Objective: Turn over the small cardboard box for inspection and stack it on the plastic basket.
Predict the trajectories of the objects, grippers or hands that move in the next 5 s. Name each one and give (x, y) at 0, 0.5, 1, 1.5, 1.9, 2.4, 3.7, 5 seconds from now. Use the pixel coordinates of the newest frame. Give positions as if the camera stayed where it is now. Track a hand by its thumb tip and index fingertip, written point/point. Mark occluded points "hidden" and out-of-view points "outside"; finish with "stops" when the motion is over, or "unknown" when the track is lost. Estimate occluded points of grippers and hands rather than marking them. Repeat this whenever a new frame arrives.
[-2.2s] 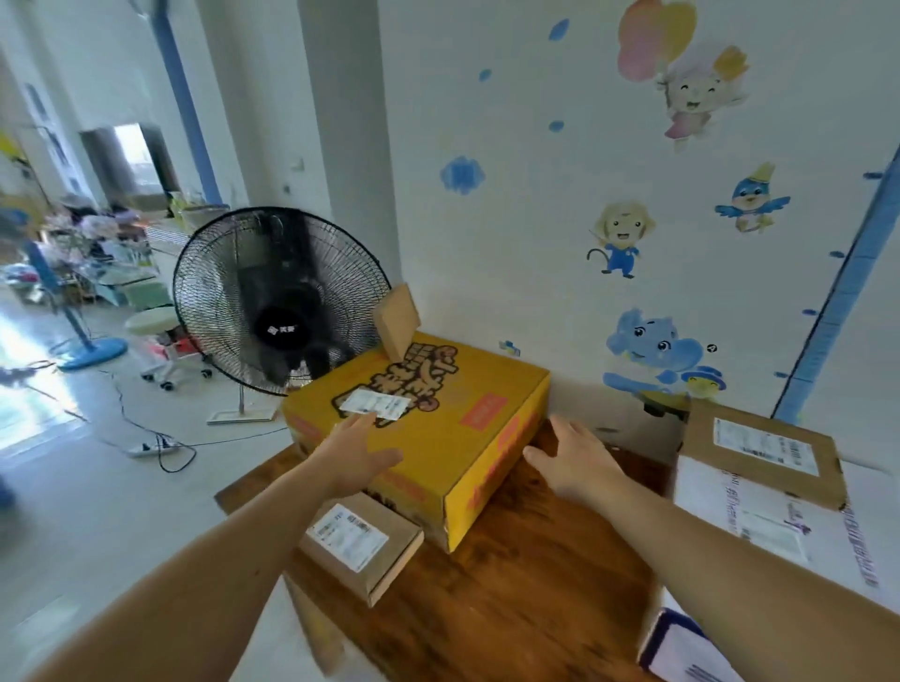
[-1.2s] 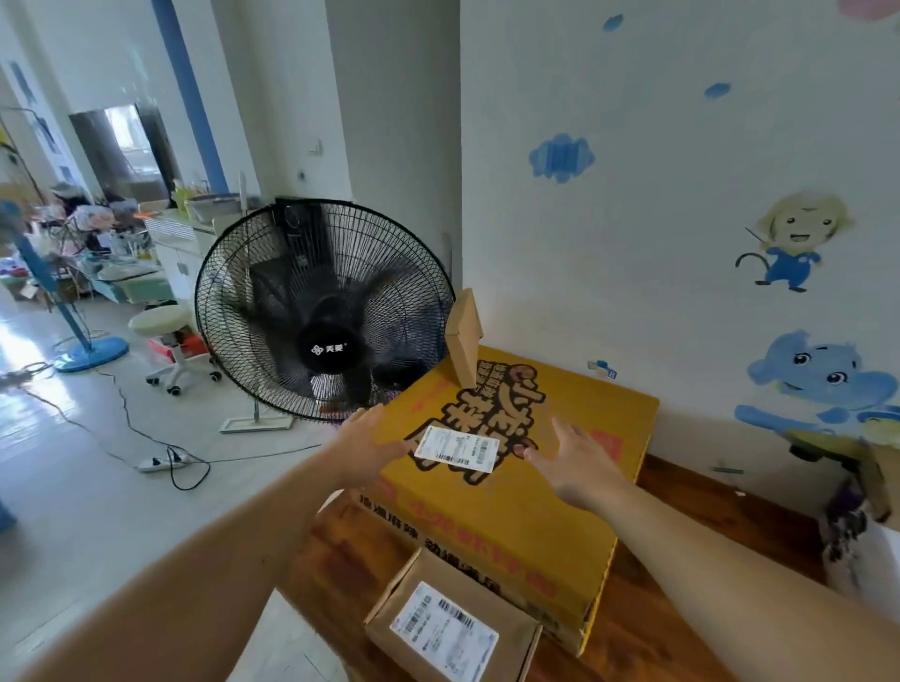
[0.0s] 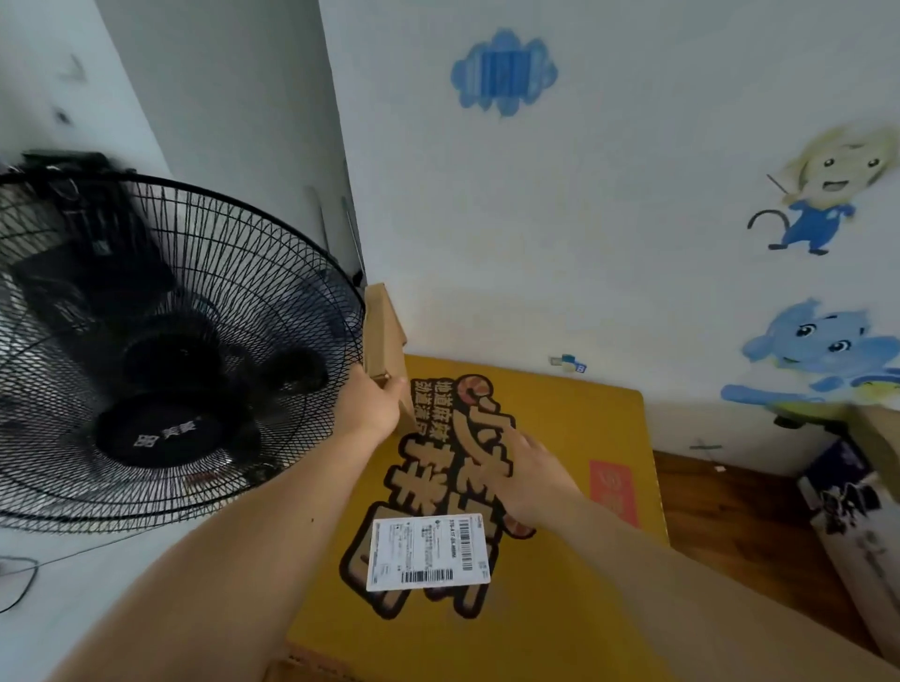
small flat cardboard box with a dented end: (385, 349) (447, 349) (575, 407) (736, 471) outside outside outside outside
left hand: (397, 373)/(371, 371) (423, 382)/(413, 374) (526, 476)/(531, 460) (745, 477)/(744, 483) outside outside outside outside
right hand: (476, 463)/(501, 419) (485, 415)/(515, 391) (607, 462)/(635, 442) (869, 590)/(889, 502) outside outside outside outside

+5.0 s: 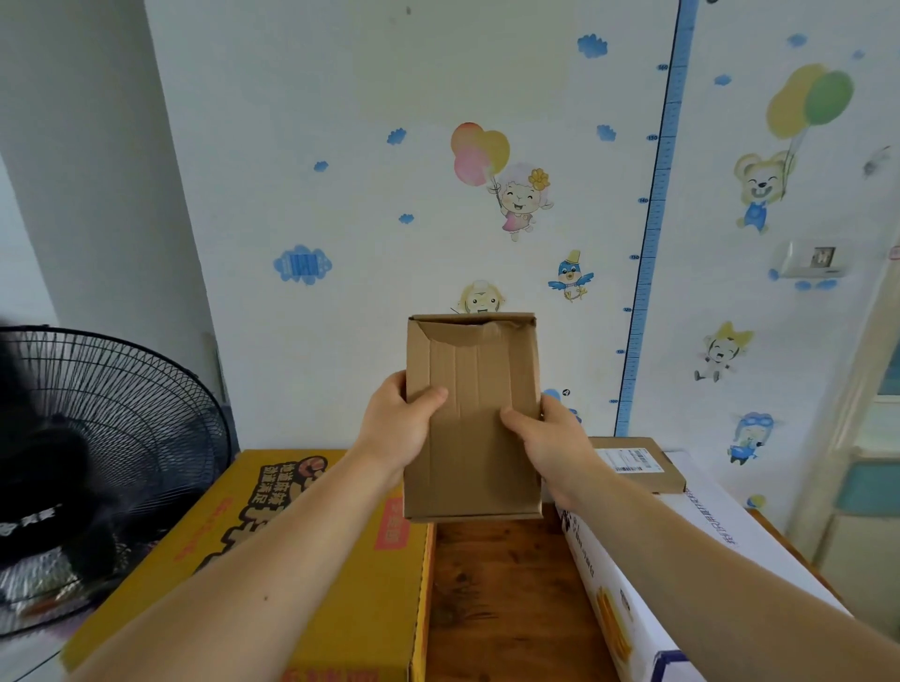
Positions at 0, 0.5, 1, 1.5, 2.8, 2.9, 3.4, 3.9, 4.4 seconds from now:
small flat cardboard box with a dented end: (472, 418) (484, 390) (468, 370) (456, 364) (473, 393) (473, 393) (478, 395) (469, 394) (480, 418)
left hand: (439, 384)/(435, 374) (447, 408)/(436, 395) (435, 392)/(424, 381) (428, 387)/(412, 372) (430, 378)/(424, 360) (431, 378)/(425, 361) (440, 385)/(430, 365) (427, 377)/(420, 364) (441, 417)/(427, 382)
right hand: (502, 401)/(507, 399) (511, 383)/(516, 382) (489, 416)/(501, 401) (488, 400)/(500, 383) (503, 380)/(512, 371) (504, 381)/(515, 371) (510, 383)/(518, 369) (496, 396)/(516, 370) (531, 384)/(530, 405)

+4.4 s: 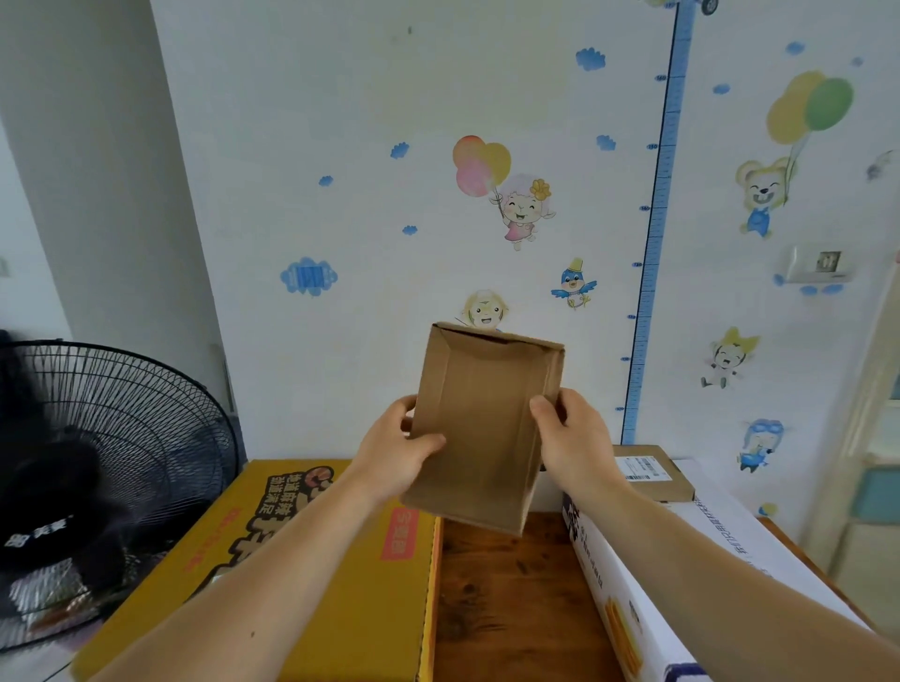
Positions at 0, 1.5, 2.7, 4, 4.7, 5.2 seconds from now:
small flat cardboard box with a dented end: (484, 427) (458, 406) (459, 397) (472, 410) (466, 412) (466, 457)
left hand: (445, 426)/(430, 392) (427, 410)/(424, 398) (454, 399)/(465, 385) (426, 410)/(438, 391) (424, 404)/(422, 397) (424, 398)/(425, 395)
right hand: (534, 393)/(534, 414) (507, 405)/(505, 395) (474, 407)/(464, 391) (514, 409)/(518, 400) (500, 425)/(505, 403) (493, 429)/(498, 420)

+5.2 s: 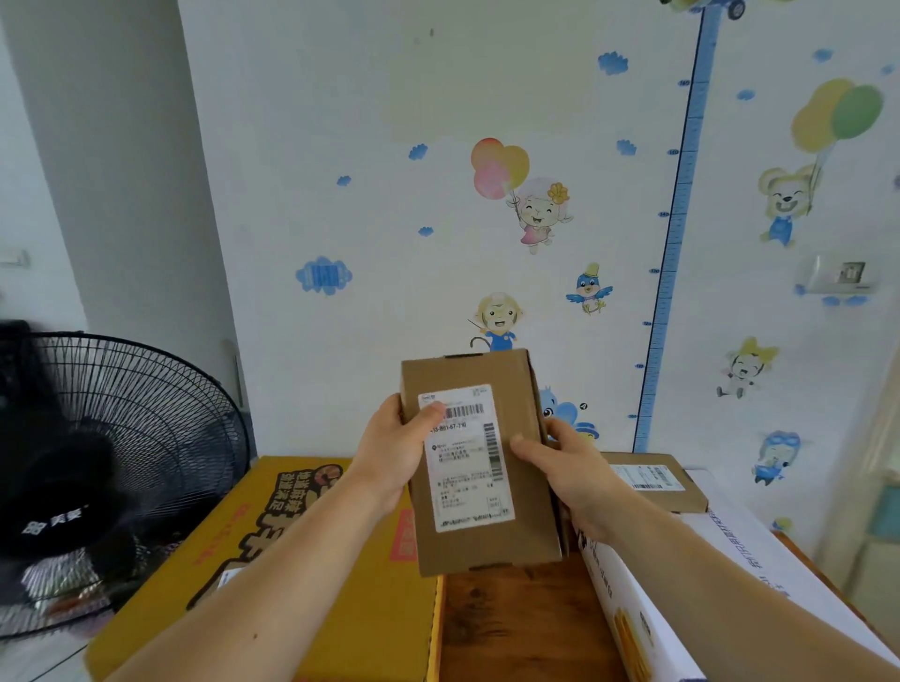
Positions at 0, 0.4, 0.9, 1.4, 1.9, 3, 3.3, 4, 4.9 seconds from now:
small flat cardboard box with a dented end: (481, 461) (489, 471) (473, 434) (462, 424) (488, 427) outside outside outside outside
left hand: (440, 400)/(440, 397) (443, 400)/(449, 406) (432, 412)/(432, 415) (444, 429)/(408, 388) (466, 436)/(426, 392) outside outside outside outside
right hand: (509, 434)/(513, 425) (515, 409)/(516, 411) (509, 432)/(505, 422) (488, 436)/(503, 416) (523, 432)/(532, 408) outside outside outside outside

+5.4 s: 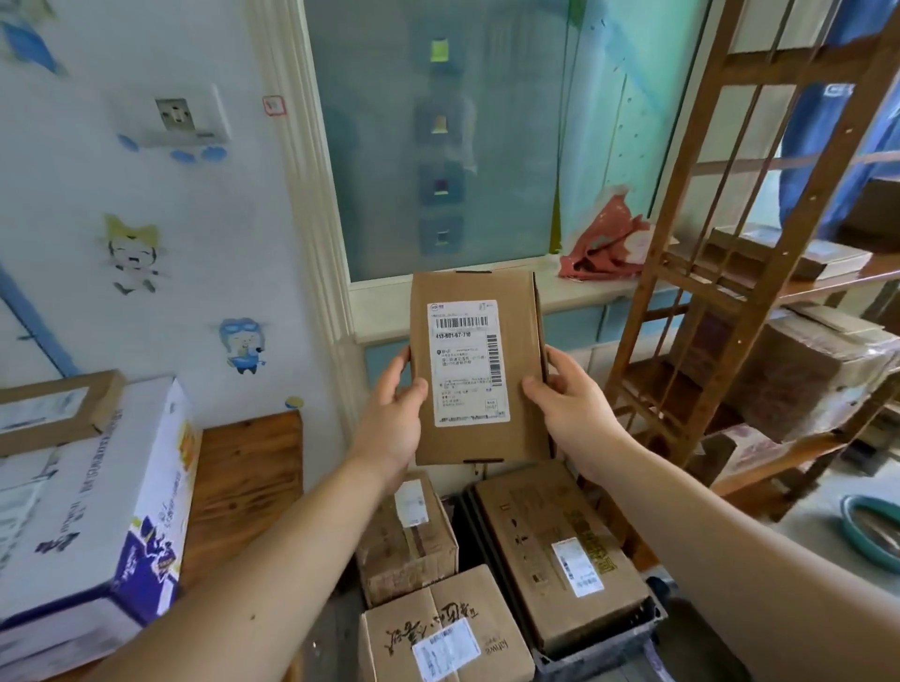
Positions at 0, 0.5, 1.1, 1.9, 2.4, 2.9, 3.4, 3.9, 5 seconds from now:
small flat cardboard box with a dented end: (478, 367) (464, 376) (468, 500) (444, 629) (438, 605) (433, 610) (428, 617) (421, 634) (416, 616)
left hand: (421, 379)/(411, 349) (415, 388)/(400, 363) (428, 510)/(413, 491) (416, 643)/(402, 625) (420, 634)/(394, 624) (385, 626)/(385, 617) (398, 624)/(376, 606) (410, 647)/(374, 619) (414, 644)/(381, 607)
right hand: (525, 372)/(531, 342) (505, 379)/(509, 352) (500, 503)/(502, 476) (467, 628)/(465, 604) (463, 608)/(463, 586) (459, 597)/(480, 559) (451, 620)/(470, 579) (443, 650)/(464, 595) (433, 638)/(440, 593)

